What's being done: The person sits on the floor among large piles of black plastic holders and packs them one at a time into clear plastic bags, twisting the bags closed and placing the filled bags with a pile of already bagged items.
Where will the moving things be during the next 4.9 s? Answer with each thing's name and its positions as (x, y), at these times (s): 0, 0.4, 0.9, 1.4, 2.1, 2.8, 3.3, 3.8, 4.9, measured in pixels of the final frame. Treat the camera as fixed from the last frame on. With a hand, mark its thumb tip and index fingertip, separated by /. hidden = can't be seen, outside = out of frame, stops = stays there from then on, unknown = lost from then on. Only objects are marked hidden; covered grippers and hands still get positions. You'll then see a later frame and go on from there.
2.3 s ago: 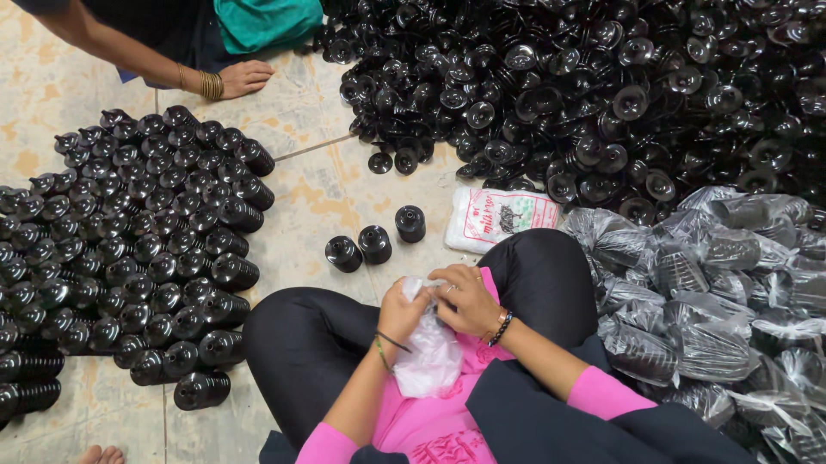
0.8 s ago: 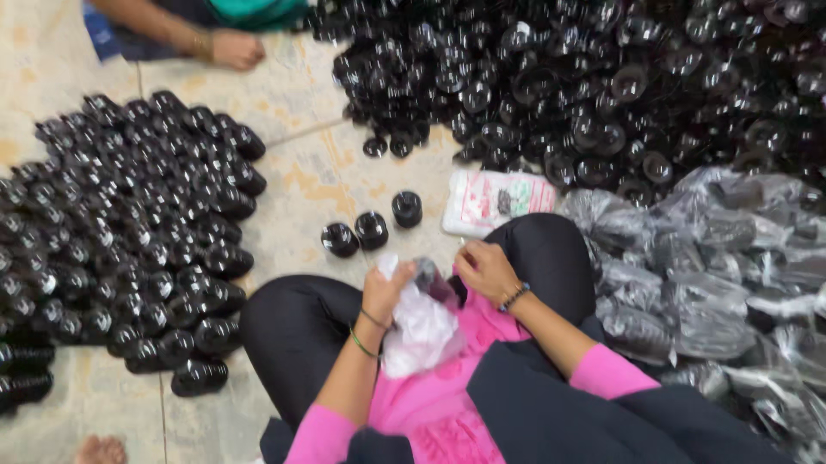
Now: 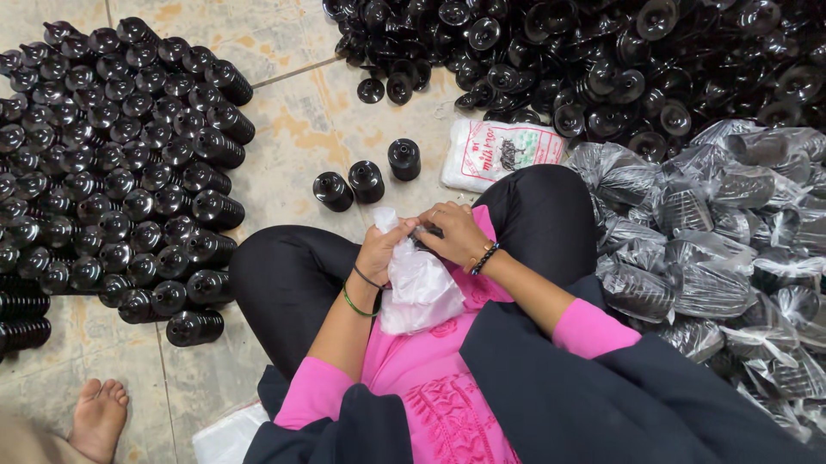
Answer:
bunch of clear plastic bags: (418, 286) (419, 289) (419, 298) (421, 297) (419, 297) (421, 300) (424, 304) (426, 304) (431, 309)
bagged stack of black holders: (425, 233) (431, 238) (430, 240) (432, 247) (434, 246) (434, 243) (445, 247) (444, 246) (448, 253)
left hand: (410, 222)/(414, 224) (415, 225)/(416, 225) (424, 238)/(411, 240) (425, 241)/(417, 244) (421, 236)/(413, 239) (422, 228)/(417, 229) (428, 238)/(426, 244) (425, 238)/(426, 240) (437, 242)/(429, 244)
right hand: (421, 237)/(423, 225) (436, 230)/(431, 221) (430, 242)/(433, 237) (436, 247)/(432, 234) (443, 239)/(441, 232) (444, 241)/(444, 236) (461, 242)/(458, 232) (459, 250)/(459, 244) (444, 248)/(448, 243)

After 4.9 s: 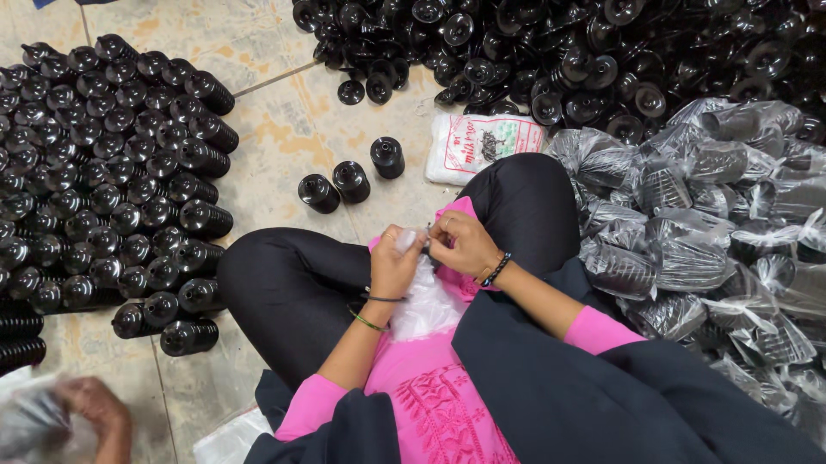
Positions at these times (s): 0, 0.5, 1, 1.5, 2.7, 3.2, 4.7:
bunch of clear plastic bags: (422, 303) (418, 301) (415, 292) (411, 293) (385, 260) (406, 246) (427, 247)
bagged stack of black holders: (435, 246) (433, 252) (429, 241) (442, 227) hidden hidden hidden
stack of black plastic holders: (387, 157) (387, 157) (387, 157) (387, 157) (410, 183) hidden (395, 155)
left hand: (423, 236)/(416, 238) (423, 244)/(420, 235) (416, 233)/(415, 232) (400, 221)/(401, 227) (375, 201)/(378, 204) (397, 196)/(393, 209) (406, 199)/(407, 204)
right hand: (431, 242)/(435, 236) (434, 242)/(433, 240) (432, 243)/(430, 234) (471, 214)/(470, 213) (392, 196)/(393, 179) (416, 191)/(409, 186) (437, 188)/(446, 191)

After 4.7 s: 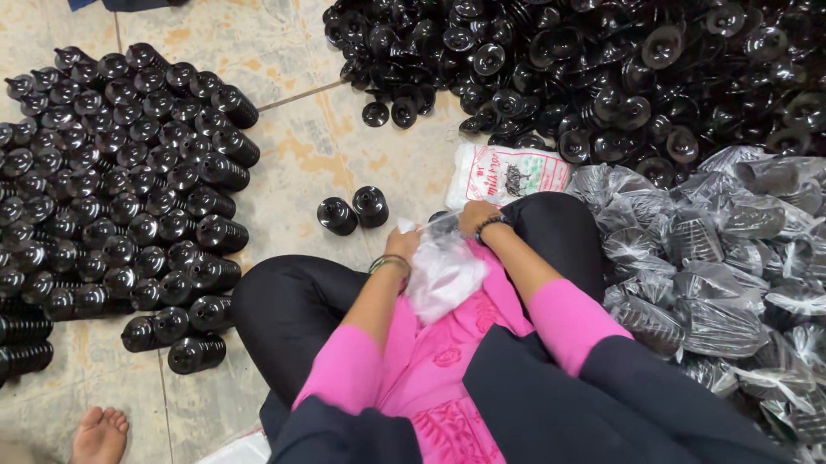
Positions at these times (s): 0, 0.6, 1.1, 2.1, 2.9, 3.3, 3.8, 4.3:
bunch of clear plastic bags: (441, 275) (432, 262) (429, 262) (427, 265) (426, 254) (410, 270) (379, 298) (397, 309)
stack of black plastic holders: (441, 228) (441, 228) (441, 228) (441, 228) (420, 199) (436, 250) (484, 318) (453, 298)
left hand: (423, 225)/(424, 230) (411, 217)/(400, 226) (408, 224)/(404, 223) (409, 220)/(402, 217) (402, 200)/(395, 205) (403, 195)/(412, 198) (412, 252)/(399, 250) (395, 230)/(393, 240)
right hand: (456, 216)/(464, 218) (431, 221)/(434, 223) (420, 195)/(427, 208) (425, 189)/(428, 200) (432, 201)/(428, 198) (447, 192)/(445, 191) (476, 239)/(482, 228) (474, 237)/(474, 235)

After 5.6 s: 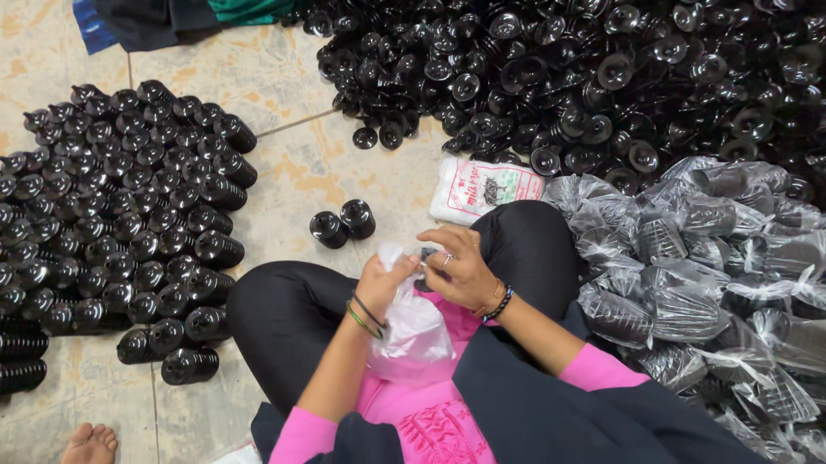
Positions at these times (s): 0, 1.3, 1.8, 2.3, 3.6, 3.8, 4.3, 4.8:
bunch of clear plastic bags: (412, 331) (405, 325) (410, 336) (407, 327) (414, 323) (419, 322) (416, 324) (390, 330)
stack of black plastic holders: (427, 262) (419, 256) (432, 272) (424, 267) (412, 260) (416, 258) (417, 256) (597, 258)
left hand: (416, 261)/(414, 261) (398, 257)/(394, 261) (424, 277)/(420, 276) (414, 270)/(408, 272) (402, 257)/(402, 259) (411, 259)/(407, 261) (407, 256)/(400, 261) (368, 244)/(386, 252)
right hand: (430, 268)/(433, 265) (439, 258)/(446, 259) (430, 266)/(428, 258) (426, 274)/(429, 268) (435, 251)/(438, 250) (424, 266)/(428, 263) (427, 257)/(433, 259) (641, 239)/(635, 228)

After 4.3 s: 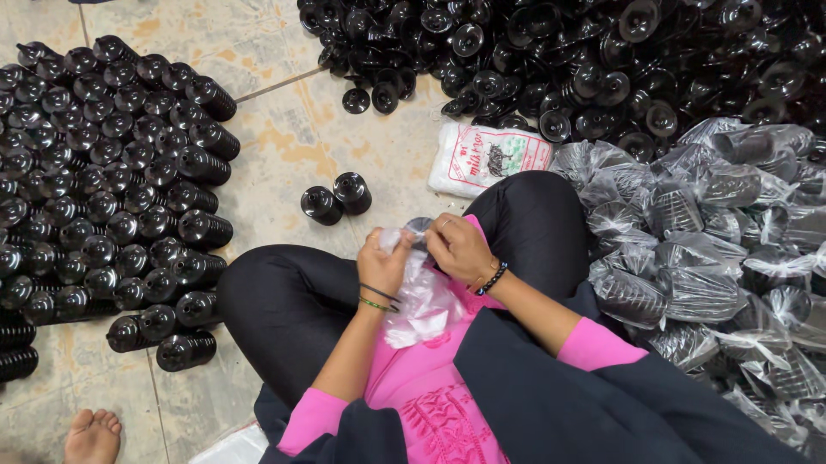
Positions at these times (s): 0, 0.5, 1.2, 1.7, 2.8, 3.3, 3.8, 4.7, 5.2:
bunch of clear plastic bags: (418, 303) (391, 310) (387, 297) (403, 254) (408, 302) (360, 347) (418, 249) (359, 275) (388, 303)
stack of black plastic holders: (418, 235) (611, 234) hidden hidden hidden hidden hidden hidden hidden
stack of black plastic holders: (352, 192) (352, 192) (349, 193) (413, 202) (413, 202) (413, 202) (413, 202) (422, 210) (428, 250)
left hand: (407, 234)/(400, 238) (365, 221)/(384, 228) (357, 234)/(362, 231) (394, 203)/(393, 198) (406, 231)/(417, 246) (387, 280)/(391, 291) (398, 204)/(394, 208) (386, 212)/(384, 213) (420, 229)/(421, 239)
right hand: (429, 235)/(435, 236) (659, 213)/(653, 202) (348, 213)/(337, 179) (408, 213)/(402, 202) (423, 222)/(424, 233) (461, 275)/(456, 278) (426, 221)/(432, 214) (458, 194)/(458, 188) (431, 235)/(436, 228)

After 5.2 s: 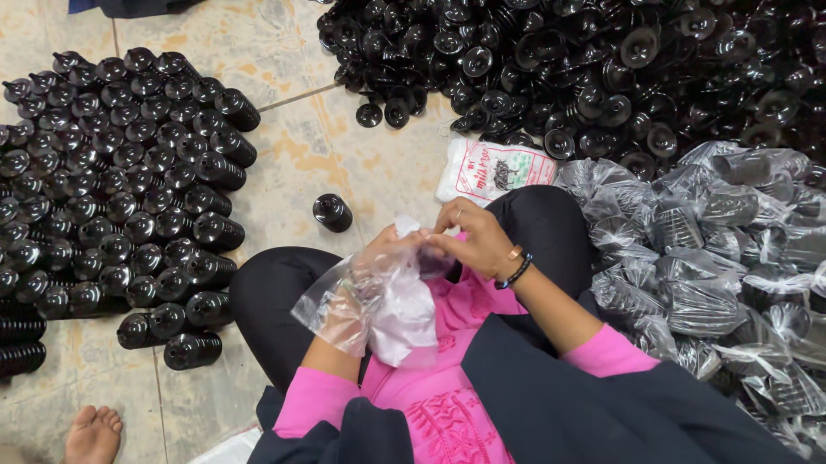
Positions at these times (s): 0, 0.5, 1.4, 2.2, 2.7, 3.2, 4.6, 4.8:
bunch of clear plastic bags: (394, 309) (406, 306) (415, 306) (406, 308) (406, 308) (418, 300) (404, 295) (309, 263)
stack of black plastic holders: (435, 258) (440, 259) (428, 244) (419, 238) (436, 253) (434, 238) (477, 224) (653, 277)
left hand: (427, 237)/(428, 248) (423, 241)/(412, 250) (419, 249)/(422, 248) (404, 243)/(383, 239) (430, 251)/(423, 252) (421, 235)/(414, 238) (399, 233)/(403, 240) (313, 197)/(304, 193)
right hand: (438, 243)/(443, 237) (430, 254)/(429, 235) (429, 246)/(427, 237) (440, 233)/(444, 235) (437, 243)/(433, 239) (433, 242)/(437, 237) (504, 206)/(503, 214) (670, 214)/(666, 225)

